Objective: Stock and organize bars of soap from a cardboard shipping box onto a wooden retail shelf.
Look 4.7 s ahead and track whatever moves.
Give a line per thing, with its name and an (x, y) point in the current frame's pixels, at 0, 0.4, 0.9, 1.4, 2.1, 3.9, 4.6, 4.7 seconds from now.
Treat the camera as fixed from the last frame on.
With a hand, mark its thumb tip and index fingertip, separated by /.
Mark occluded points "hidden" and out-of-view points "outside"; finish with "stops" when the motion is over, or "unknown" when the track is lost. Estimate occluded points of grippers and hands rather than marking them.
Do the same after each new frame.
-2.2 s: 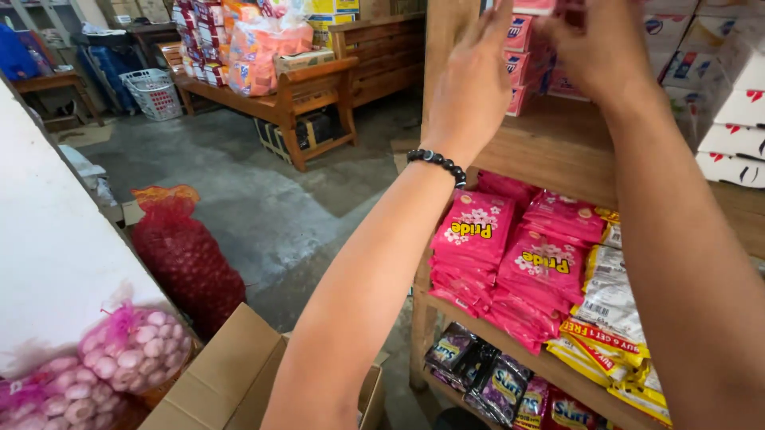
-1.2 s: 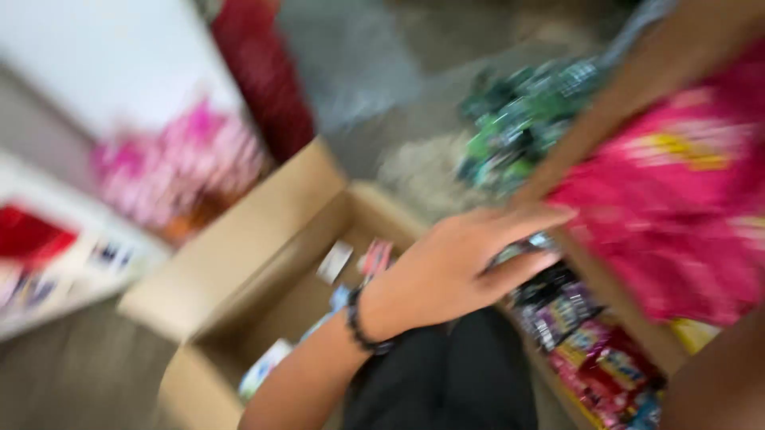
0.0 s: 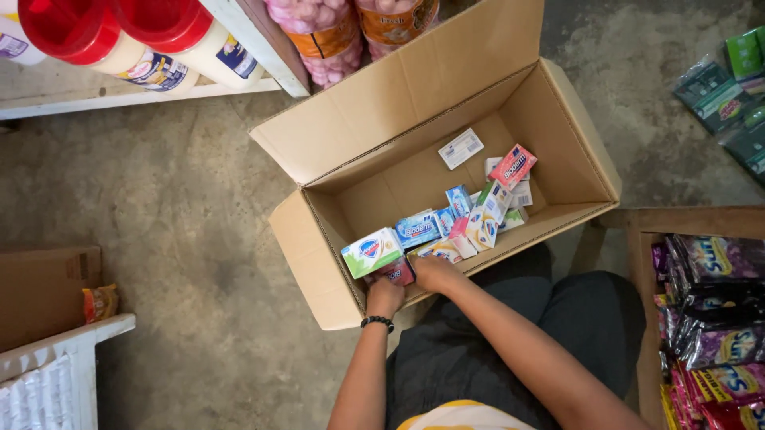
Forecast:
pink Bioderm soap box: (397, 272) (400, 272) (398, 269) (401, 270) (528, 217) hidden hidden hidden
left hand: (396, 280)/(385, 277) (393, 281)/(375, 268) (390, 275)/(388, 271) (392, 273)/(393, 270) (498, 199)/(509, 188) unknown
right hand: (418, 271)/(415, 263) (413, 276)/(407, 252) (423, 280)/(410, 280) (435, 254)/(424, 251) (548, 272)/(572, 204) outside (523, 201)/(519, 193) (523, 194)/(520, 185)

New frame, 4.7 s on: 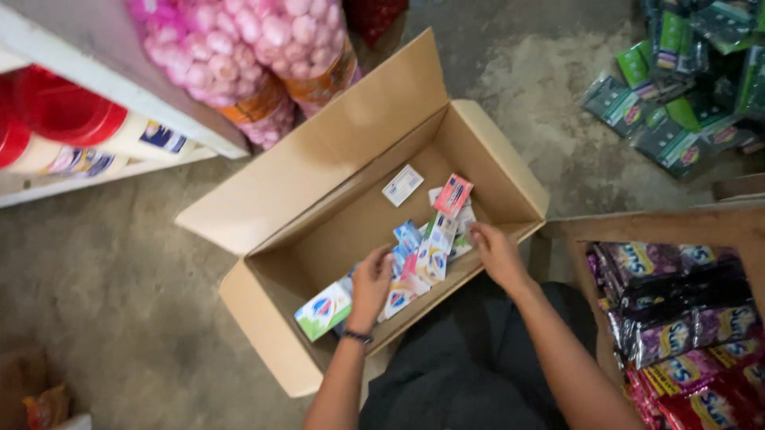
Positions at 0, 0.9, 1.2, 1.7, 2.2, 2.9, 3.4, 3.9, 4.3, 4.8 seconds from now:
pink Bioderm soap box: (453, 195) (436, 204) (429, 200) (530, 129) hidden hidden hidden hidden hidden hidden
yellow and white Safeguard soap box: (432, 262) (432, 262) (432, 262) (432, 262) (432, 262) (432, 262) (432, 262) (432, 262) (432, 262) (446, 230)
left hand: (391, 257)/(391, 249) (429, 218)/(423, 211) (425, 208)/(417, 201) (505, 131)/(509, 126) unknown
right hand: (476, 234)/(473, 225) (431, 222)/(429, 211) (435, 217)/(437, 204) (541, 160)/(560, 127) unknown

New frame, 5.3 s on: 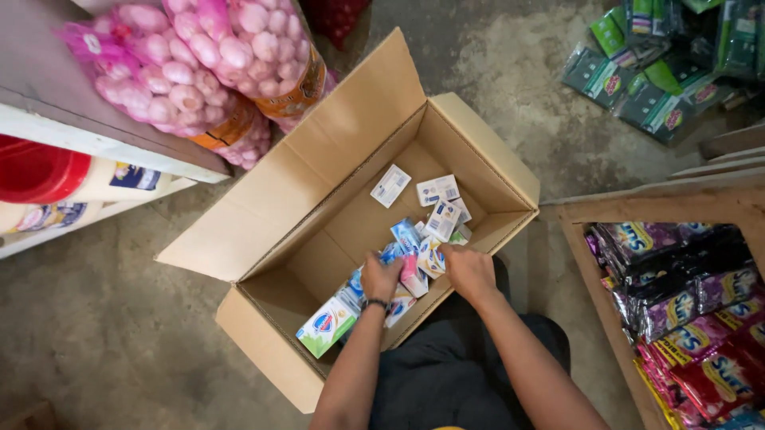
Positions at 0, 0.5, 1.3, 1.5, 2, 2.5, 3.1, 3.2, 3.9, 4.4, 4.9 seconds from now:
blue Bioderm soap box: (392, 253) (431, 243) (430, 246) (427, 248) (431, 243) (429, 239) (436, 223) (435, 223) (593, 188) (679, 258) outside
blue Bioderm soap box: (405, 235) (405, 235) (405, 235) (405, 235) (405, 235) (405, 235) (415, 166) (422, 163) outside outside outside
left hand: (401, 259)/(376, 256) (414, 266)/(410, 251) (416, 261)/(419, 267) (417, 261)/(419, 270) (419, 258)/(426, 265) (371, 230)/(370, 233) (391, 230)/(362, 233) (393, 231)/(369, 232) (498, 201)/(510, 194) (620, 254)/(629, 230) outside
right hand: (448, 255)/(441, 250) (435, 258)/(440, 233) (440, 251)/(454, 226) (441, 245)/(445, 231) (442, 243)/(446, 227) (442, 245)/(451, 222) (444, 234)/(452, 216) (444, 234)/(452, 217) (610, 214)/(613, 185) (712, 282)/(702, 246) outside

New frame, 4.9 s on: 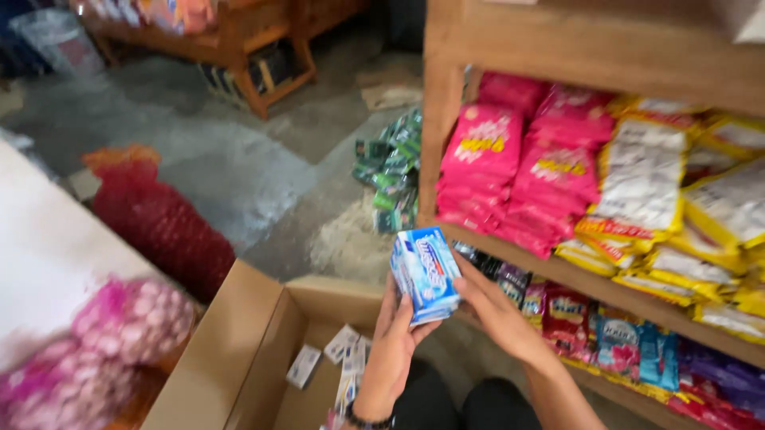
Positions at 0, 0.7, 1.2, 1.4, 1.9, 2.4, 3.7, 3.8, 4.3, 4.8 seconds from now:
blue Bioderm soap box: (427, 270) outside outside outside outside outside hidden hidden hidden hidden
blue Bioderm soap box: (430, 313) outside (600, 11) (604, 0) outside outside hidden hidden hidden hidden
small pink and white soap box: outside outside outside outside outside outside outside outside outside (334, 415)
left hand: (404, 297)/(400, 268) outside (576, 17)/outside (581, 20)/outside (623, 23)/outside (632, 23)/outside outside outside outside outside
right hand: (462, 281)/(451, 252) outside outside outside outside outside outside outside outside outside

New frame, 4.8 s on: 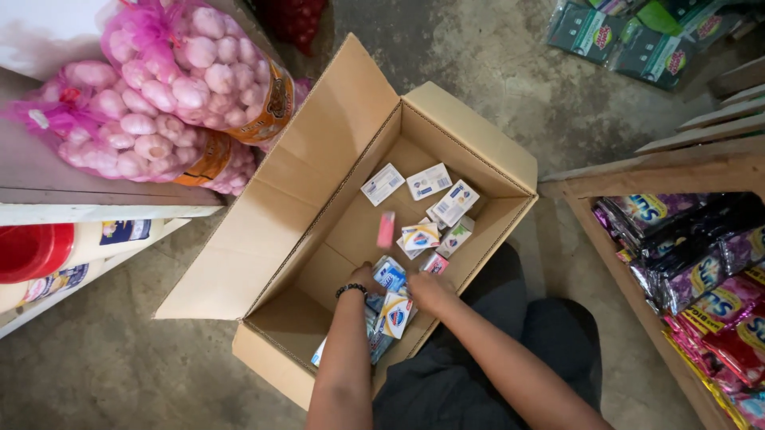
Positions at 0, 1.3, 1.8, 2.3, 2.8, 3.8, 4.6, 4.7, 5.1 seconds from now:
blue Bioderm soap box: (390, 275) (619, 265) hidden hidden hidden hidden hidden hidden hidden
green and white Safeguard soap box: (455, 236) (455, 236) (455, 236) (455, 236) (455, 236) (455, 236) (455, 236) (455, 236) (459, 218)
left hand: (385, 295)/(374, 270) (533, 234)/(533, 196) unknown
right hand: (418, 293)/(415, 282) (568, 288)/(599, 236) unknown

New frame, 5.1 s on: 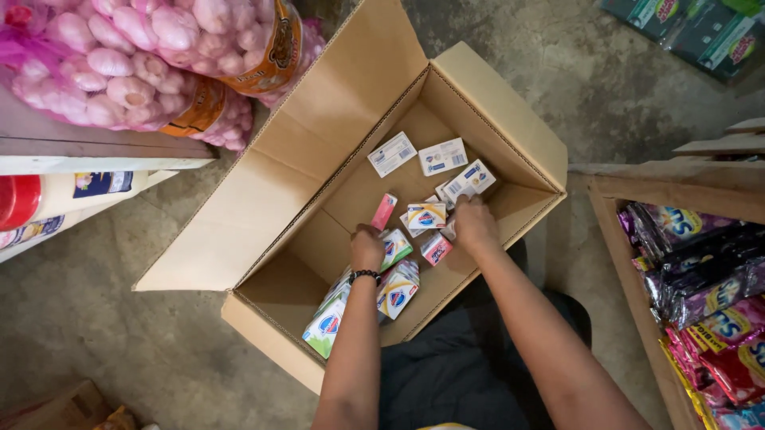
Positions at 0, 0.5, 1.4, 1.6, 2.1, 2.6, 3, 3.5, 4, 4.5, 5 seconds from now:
green and white Safeguard soap box: (452, 227) (448, 225) (445, 212) (446, 218) (520, 283) (581, 407) outside outside hidden hidden hidden
left hand: (376, 233)/(374, 231) (423, 235)/(423, 232) (420, 213)/(421, 209) (412, 215)/(422, 213) (472, 262)/(464, 230) (512, 325)/(516, 306) (581, 390)/(581, 291) (634, 409)/(661, 345) (717, 405)/(745, 310) unknown
right hand: (462, 217)/(462, 206) (461, 215)/(460, 208) (468, 199)/(465, 186) (456, 219)/(455, 203) (505, 266)/(506, 230) (532, 324)/(529, 291) (620, 322)/(605, 296) (650, 334)/(628, 306) outside unknown

